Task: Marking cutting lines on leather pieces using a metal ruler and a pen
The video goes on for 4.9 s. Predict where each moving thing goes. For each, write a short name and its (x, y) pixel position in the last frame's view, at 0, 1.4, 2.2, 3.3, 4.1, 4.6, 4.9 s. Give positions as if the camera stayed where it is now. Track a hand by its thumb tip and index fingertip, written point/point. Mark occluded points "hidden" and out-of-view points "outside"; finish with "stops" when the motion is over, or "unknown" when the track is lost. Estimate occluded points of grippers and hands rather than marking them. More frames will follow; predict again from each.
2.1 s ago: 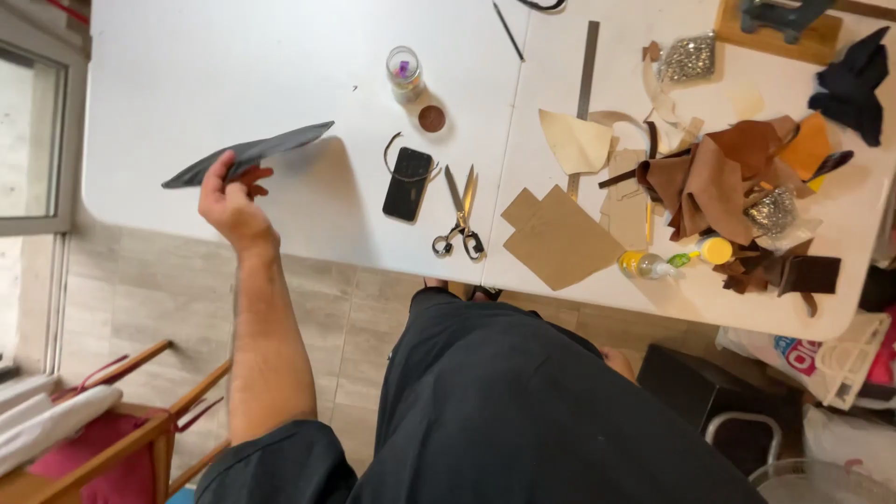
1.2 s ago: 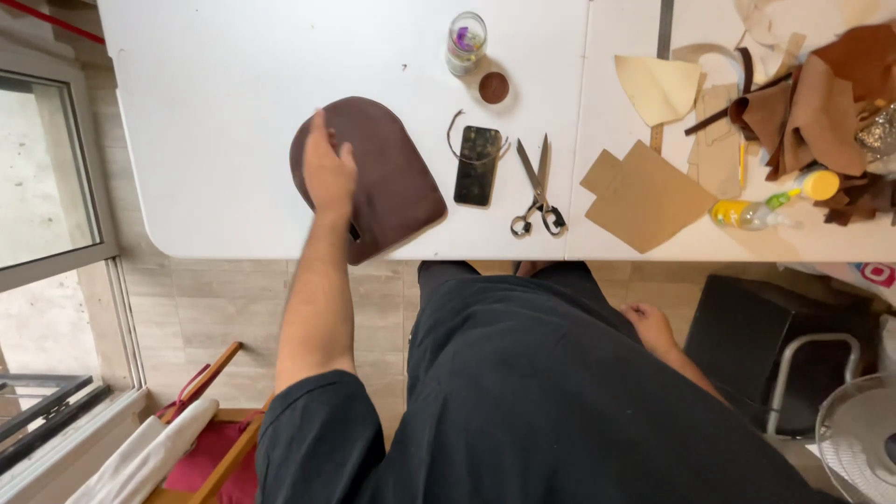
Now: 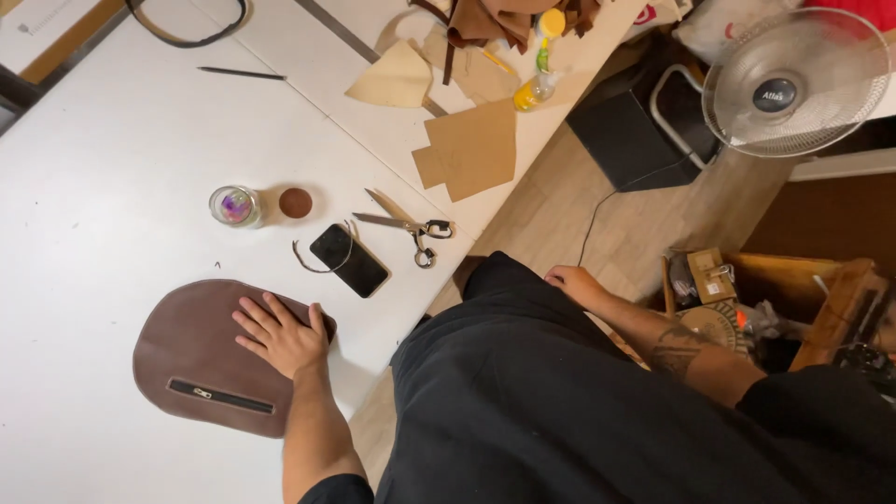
large reddish-brown leather piece: (493, 20) (493, 20) (493, 20) (493, 20) (493, 20) outside outside
left hand: (317, 304)/(266, 293) (500, 48)/outside (472, 197)/(458, 176) (483, 200)/(473, 178) (480, 226)/(469, 207) (480, 226)/(474, 209) (468, 238)/(452, 229)
right hand: (543, 277)/(541, 276) (610, 199)/(606, 208) (569, 45)/(573, 40) (633, 23)/(610, 46) outside (525, 20)/outside outside

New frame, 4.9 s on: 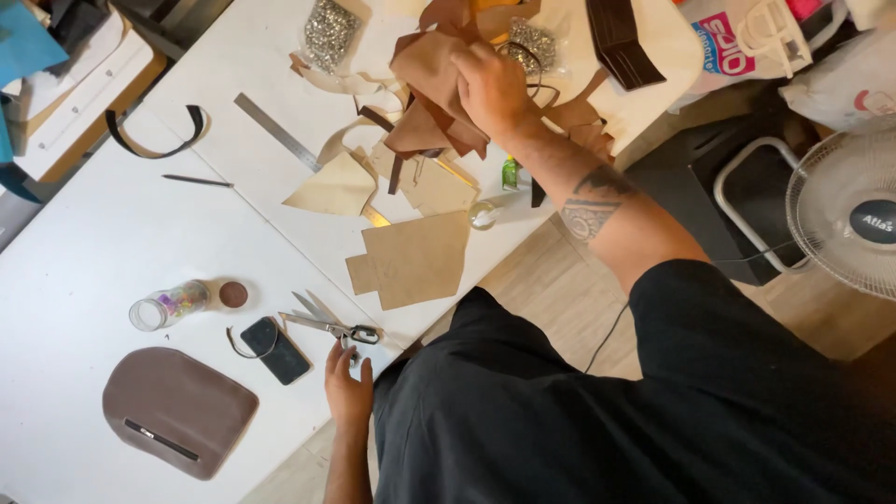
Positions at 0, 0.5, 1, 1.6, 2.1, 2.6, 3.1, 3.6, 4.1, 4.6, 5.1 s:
large reddish-brown leather piece: (434, 87) (274, 249) (240, 289) (230, 375) outside outside outside (117, 479) (102, 495) (95, 487) outside
left hand: (366, 361)/(354, 346) (215, 322)/(240, 266) (176, 338)/(198, 307) (135, 468)/(151, 460) outside outside outside outside outside (70, 492)/(16, 482) outside/(152, 488)
right hand: (463, 66)/(447, 64) (292, 308)/(274, 307) (354, 336)/(347, 336) (351, 302)/(330, 285) (352, 493)/outside outside outside (194, 463)/(183, 449) (164, 442)/(168, 434) outside (321, 429)/(319, 426)

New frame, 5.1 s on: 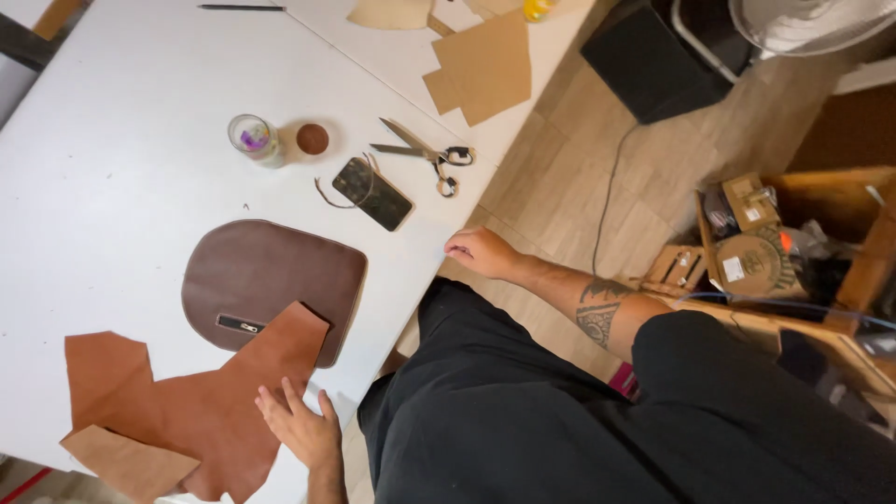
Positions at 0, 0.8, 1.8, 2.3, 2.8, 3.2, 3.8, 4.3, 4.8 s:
dark brown leather panel with zipper: (273, 287) (279, 255) (279, 228) stops
large reddish-brown leather piece: (196, 413) (205, 390) (205, 390) (205, 390) (205, 390) (195, 403) (161, 457) outside (148, 346)
metal ruler: (437, 24) (437, 24) outside outside outside outside (385, 191) (356, 243) (354, 239)
metal scissors: (427, 154) (434, 148) (424, 110) stops
brown cardboard template: (480, 67) (480, 67) (480, 67) (498, 36) (419, 35) stops
cream leather piece: (391, 13) (391, 13) (391, 13) outside outside stops
left hand: (316, 392)/(282, 380) (364, 282)/(319, 252) (395, 334)/(373, 314) (390, 339)/(371, 322) (389, 351)/(367, 337) (347, 338)/(312, 337) (249, 364)/(254, 370) outside (222, 432)/(226, 427)
right hand: (450, 254)/(445, 255) (448, 189)/(438, 150) (433, 33)/(438, 18) outside unknown

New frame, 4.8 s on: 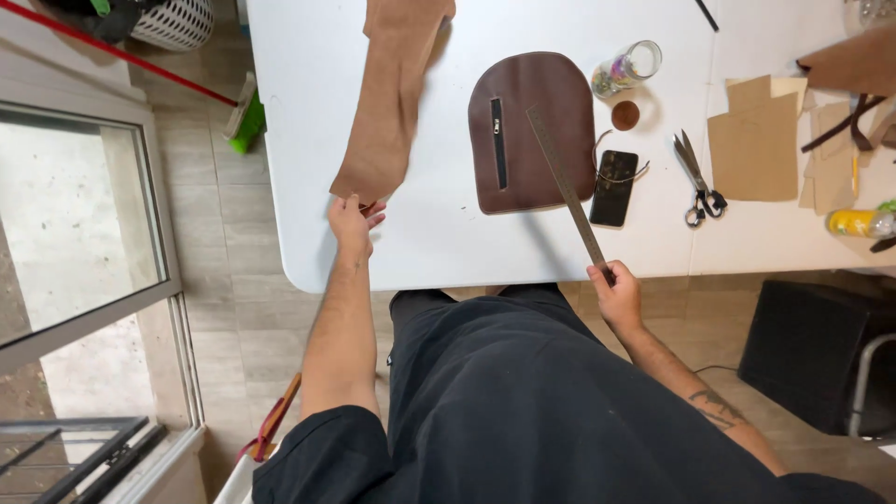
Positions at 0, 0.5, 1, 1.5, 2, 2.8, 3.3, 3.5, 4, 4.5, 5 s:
large reddish-brown leather piece: (389, 91) (411, 102) (418, 90) (355, 33) (281, 61) (248, 46) (352, 116) (353, 118) (333, 178) (333, 179) (320, 157)
metal ruler: (568, 193) (547, 197) (542, 201) (542, 198) (551, 191) (551, 194) (564, 203) (551, 215) (552, 221) (529, 217) (485, 204)
left hand: (349, 191)/(354, 191) (362, 212)/(350, 200) (378, 185)/(359, 146) (348, 116)/(320, 33) (261, 19)/outside (316, 124)/(264, 69) (432, 245)/(432, 245) (403, 187)/(401, 151) (414, 182)/(371, 155) (457, 183)/(467, 157) (389, 171)/(370, 142)
right hand: (589, 263)/(594, 270) (579, 266)/(589, 273) (572, 272)/(581, 277) (572, 267)/(579, 276) (579, 262)/(587, 272) (577, 268)/(584, 276) (584, 277)/(592, 283) (584, 283)/(592, 289) (580, 288)/(588, 293) (562, 286)/(571, 290) (529, 270)/(530, 276)

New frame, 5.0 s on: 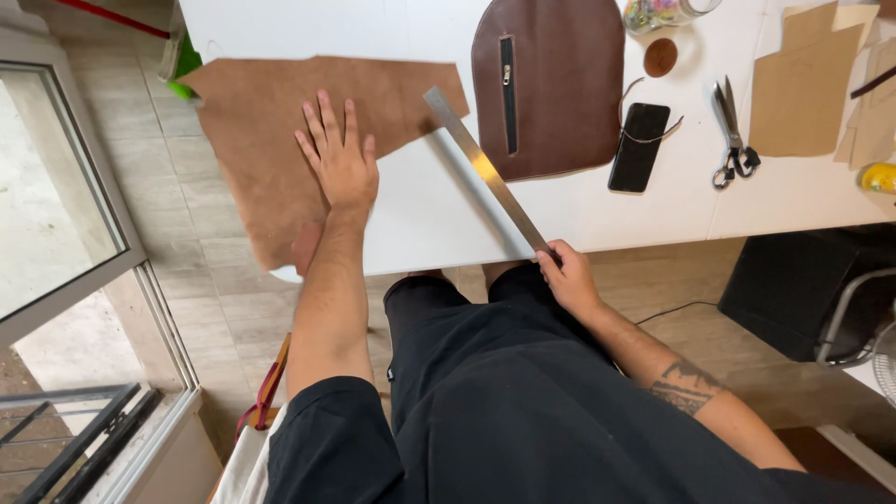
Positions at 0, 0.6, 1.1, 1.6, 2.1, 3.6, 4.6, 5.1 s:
metal ruler: (491, 175) (413, 179) (404, 184) (403, 195) (401, 194) (402, 199) (395, 192) (396, 193)
left hand: (376, 139)/(350, 102) (360, 135)/(349, 100) (353, 130)/(344, 96) (351, 129)/(346, 98) (346, 129)/(344, 100) (386, 147)/(350, 128) (393, 145)/(356, 127) (396, 143)/(355, 134)
right hand: (541, 252)/(542, 258) (459, 254)/(459, 263) (445, 265)/(443, 264) (448, 280)/(447, 254) (443, 281)/(442, 255) stops

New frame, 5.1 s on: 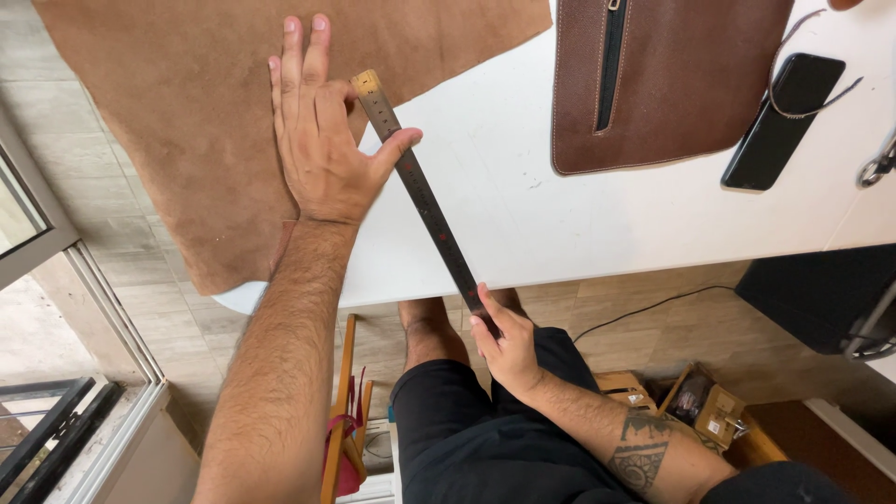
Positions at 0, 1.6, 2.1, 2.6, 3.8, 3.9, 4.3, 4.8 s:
metal ruler: (423, 199) (455, 234) (463, 232) (452, 231) (421, 208) (422, 208) (419, 205) hidden
left hand: (432, 125)/(361, 105) (380, 123)/(379, 116) (386, 127)/(389, 115) (404, 131)/(392, 109) (424, 172)/(401, 134) stops
right hand: (477, 317)/(480, 285) outside unknown

